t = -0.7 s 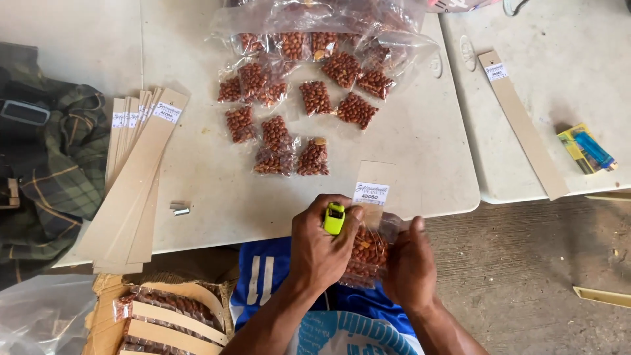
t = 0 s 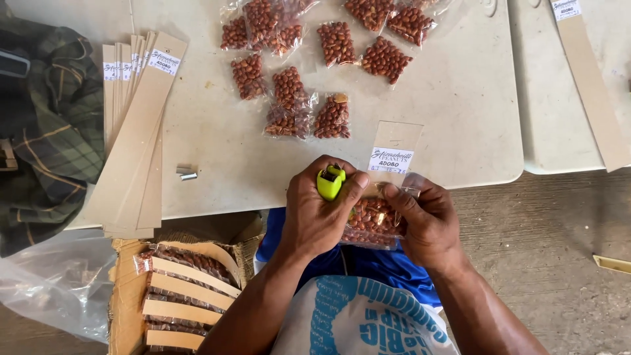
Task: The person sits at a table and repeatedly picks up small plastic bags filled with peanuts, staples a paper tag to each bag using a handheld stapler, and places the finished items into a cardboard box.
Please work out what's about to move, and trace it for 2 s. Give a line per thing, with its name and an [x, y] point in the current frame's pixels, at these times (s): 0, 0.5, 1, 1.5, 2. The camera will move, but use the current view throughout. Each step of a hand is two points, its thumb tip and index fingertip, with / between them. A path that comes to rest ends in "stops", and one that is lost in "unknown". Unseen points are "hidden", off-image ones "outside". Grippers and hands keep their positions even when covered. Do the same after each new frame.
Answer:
lime green stapler: [330, 182] [293, 196] [291, 230] [360, 122] [341, 109]
labeled cardboard strip with peanut bags: [380, 197] [391, 190] [394, 183] [387, 185] [384, 179]
left hand: [364, 178]/[355, 184] [290, 161]/[302, 169] [306, 210]/[312, 214] [401, 104]/[374, 110] [383, 91]/[361, 123]
right hand: [389, 186]/[397, 203] [399, 174]/[407, 189] [403, 175]/[416, 187] [392, 171]/[394, 185] [386, 165]/[385, 186]

